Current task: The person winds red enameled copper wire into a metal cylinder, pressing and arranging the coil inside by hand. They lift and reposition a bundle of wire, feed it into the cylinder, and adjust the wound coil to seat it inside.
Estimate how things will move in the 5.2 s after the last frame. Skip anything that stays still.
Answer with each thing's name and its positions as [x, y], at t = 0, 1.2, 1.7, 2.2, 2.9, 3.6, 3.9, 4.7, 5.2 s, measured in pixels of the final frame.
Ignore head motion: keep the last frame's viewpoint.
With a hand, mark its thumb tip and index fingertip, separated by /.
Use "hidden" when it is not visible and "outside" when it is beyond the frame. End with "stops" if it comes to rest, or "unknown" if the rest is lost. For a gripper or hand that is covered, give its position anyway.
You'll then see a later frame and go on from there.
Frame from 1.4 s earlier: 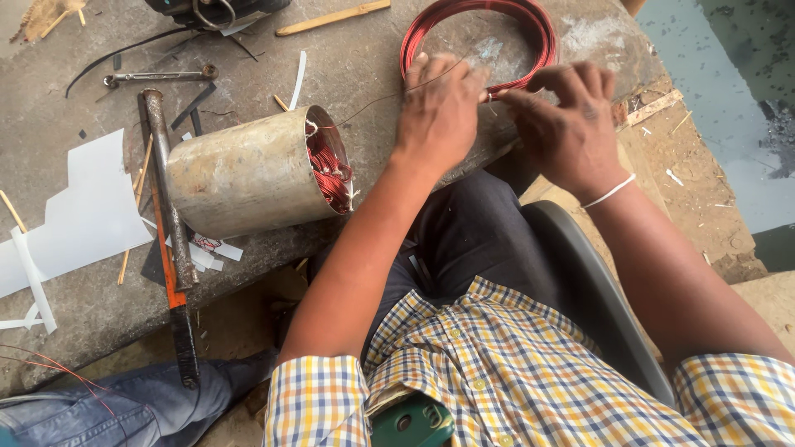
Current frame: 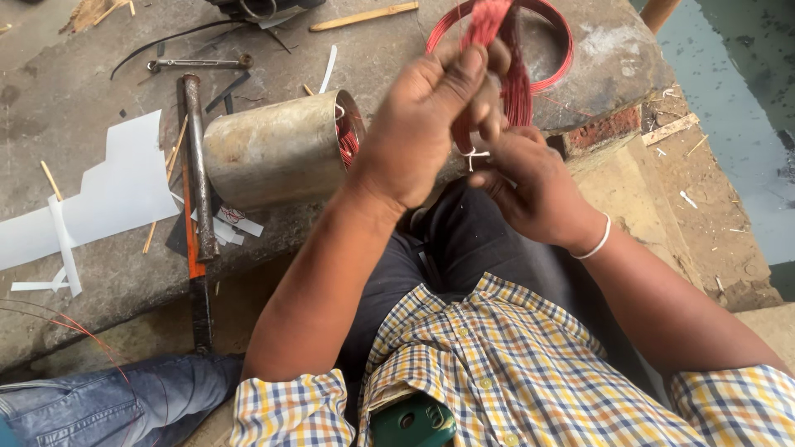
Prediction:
red copper wire coil: [494, 77] [464, 152] [443, 155] [485, 111] [480, 160] [434, 156] [438, 153] [471, 210] [480, 166]
left hand: [475, 53]/[512, 76] [435, 125]/[464, 169] [418, 122]/[456, 177] [443, 244]/[470, 250] [530, 296]/[538, 138] [377, 201]/[364, 29] [383, 154]/[376, 42] [454, 293]/[530, 209] [448, 196]/[464, 125]
right hand: [473, 177]/[479, 160] [495, 199]/[487, 163] [546, 184]/[535, 153] [554, 267]/[644, 57] [472, 212]/[498, 76] [480, 221]/[526, 79] [484, 193]/[514, 128] [648, 210]/[544, 113] [538, 251]/[484, 208]

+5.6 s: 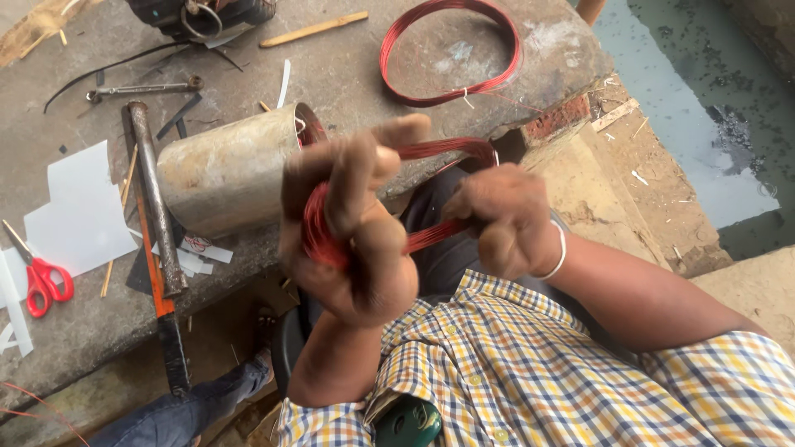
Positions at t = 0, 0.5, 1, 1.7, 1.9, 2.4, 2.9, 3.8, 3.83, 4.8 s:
red copper wire coil: [400, 199] [393, 193] [407, 181] [427, 197] [430, 210] [436, 205] [405, 190] [478, 145] [472, 148] [453, 153]
left hand: [431, 233]/[416, 158] [407, 209]/[360, 128] [416, 199]/[379, 113] [443, 239]/[424, 139] [477, 264]/[471, 163] [438, 242]/[438, 149] [404, 185]/[366, 110] [499, 190]/[482, 147] [500, 189]/[485, 153] [489, 179]/[507, 176]
right hand: [485, 240]/[455, 222] [456, 229]/[448, 160] [455, 249]/[469, 191] [485, 229]/[492, 171] [466, 197]/[468, 166] [512, 247]/[477, 191] [457, 242]/[457, 189] [494, 192]/[497, 179] [494, 193]/[497, 181] [494, 227]/[478, 223]

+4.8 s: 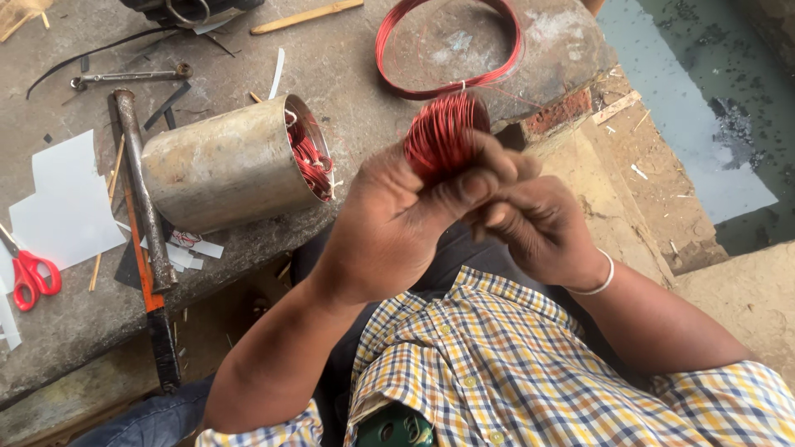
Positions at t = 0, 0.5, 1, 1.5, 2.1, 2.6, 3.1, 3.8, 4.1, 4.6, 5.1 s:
red copper wire coil: [450, 151] [450, 135] [447, 125] [460, 122] [458, 170] [454, 204] [452, 213] [414, 176] [452, 187] [448, 191] [455, 197]
left hand: [487, 182]/[505, 178] [490, 168]/[492, 155] [469, 132]/[469, 117] [493, 142]/[504, 127] [467, 231]/[478, 222] [519, 269]/[531, 177] [527, 275]/[542, 168] [382, 170]/[399, 84] [429, 194]/[484, 108] [449, 203]/[482, 126] [475, 231]/[514, 130]
right hand: [492, 228]/[475, 222] [505, 213]/[477, 189] [501, 206]/[472, 195] [491, 193]/[472, 188] [485, 176]/[484, 153] [479, 204]/[458, 195] [479, 187]/[457, 161] [469, 256]/[463, 192] [624, 140]/[472, 127] [627, 133]/[503, 145] [551, 149]/[473, 171]

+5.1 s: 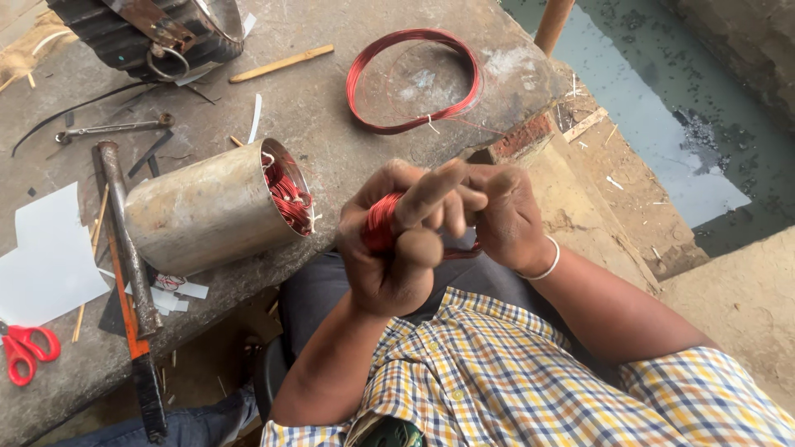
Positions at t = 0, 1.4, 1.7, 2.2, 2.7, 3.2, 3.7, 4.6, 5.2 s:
red copper wire coil: [420, 223] [451, 172] [468, 154] [433, 173] [423, 198] [508, 105] [397, 140] [454, 107] [416, 135]
left hand: [432, 255]/[460, 163] [453, 221]/[447, 184] [456, 215]/[444, 181] [445, 222]/[467, 193] [441, 238]/[456, 206] [347, 231]/[341, 187] [388, 177]/[407, 165] [344, 228]/[333, 214] [363, 226]/[356, 217]
right hand: [502, 174]/[439, 197] [466, 226]/[475, 219] [489, 209]/[477, 189] [450, 241]/[437, 233] [438, 256]/[425, 245] [492, 172]/[474, 177] [423, 199]/[416, 196] [440, 168]/[431, 164] [413, 184]/[413, 168]

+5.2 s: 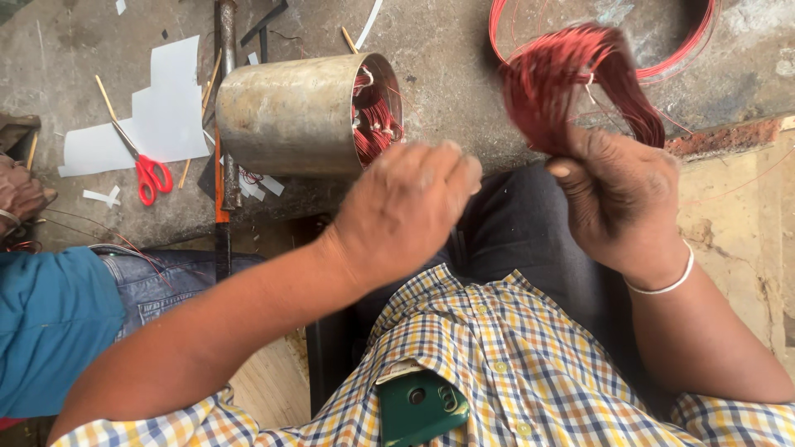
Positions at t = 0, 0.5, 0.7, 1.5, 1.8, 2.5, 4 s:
red copper wire coil: [581, 93] [591, 127] [593, 123] [586, 140] [580, 158] [551, 162] [546, 163]
left hand: [462, 186]/[458, 172] [407, 150]/[400, 150] [426, 166]/[417, 156] [400, 124]/[391, 116] [378, 115]/[371, 96] [368, 128]/[362, 112] [348, 175]/[354, 96]
right hand: [545, 158]/[555, 138] [560, 181]/[550, 150] [553, 174]/[550, 145] [557, 185]/[531, 155] [557, 191]/[514, 167] [535, 197]/[492, 171] [524, 203]/[485, 159]

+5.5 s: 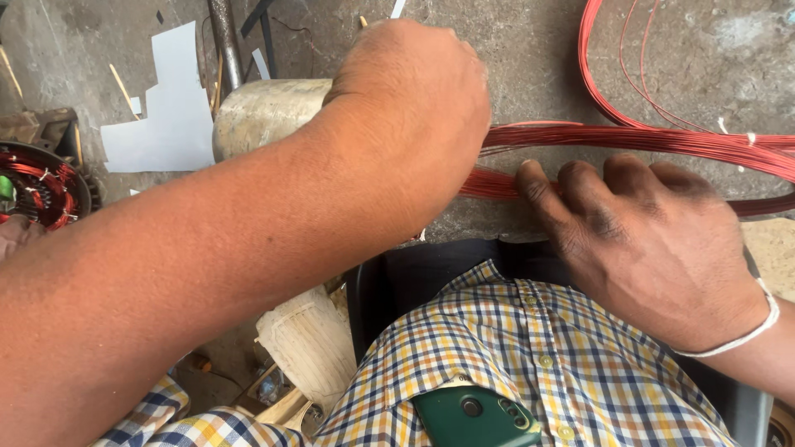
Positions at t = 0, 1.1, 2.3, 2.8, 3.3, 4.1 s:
red copper wire coil: [621, 168] [591, 161] [553, 157] [553, 156] [545, 164] [540, 178]
metal cylinder with red windings: [329, 151] [329, 149] [327, 148] [328, 146] [324, 141] [350, 173]
left hand: [387, 174]/[402, 132] [424, 136]/[417, 114] [444, 145]/[448, 103] [428, 142]/[461, 104] [420, 128]/[407, 108] [231, 130]/[242, 117]
right hand: [568, 223]/[531, 163] [524, 227]/[496, 163] [468, 214]/[440, 171] [468, 208]/[433, 162] [463, 210]/[438, 167] [464, 217]/[429, 177]

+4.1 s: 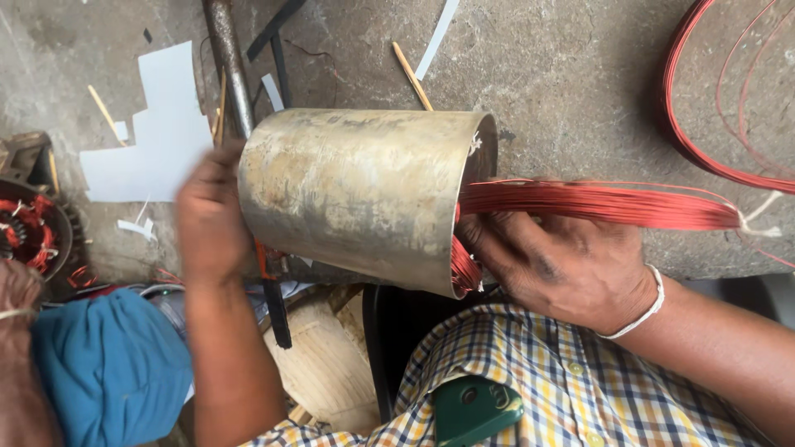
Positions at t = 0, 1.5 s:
red copper wire coil: [584, 207] [613, 221]
metal cylinder with red windings: [365, 196] [375, 220]
left hand: [237, 160]/[248, 144] [151, 228]/[117, 151]
right hand: [499, 246]/[463, 207] [514, 263]/[497, 215]

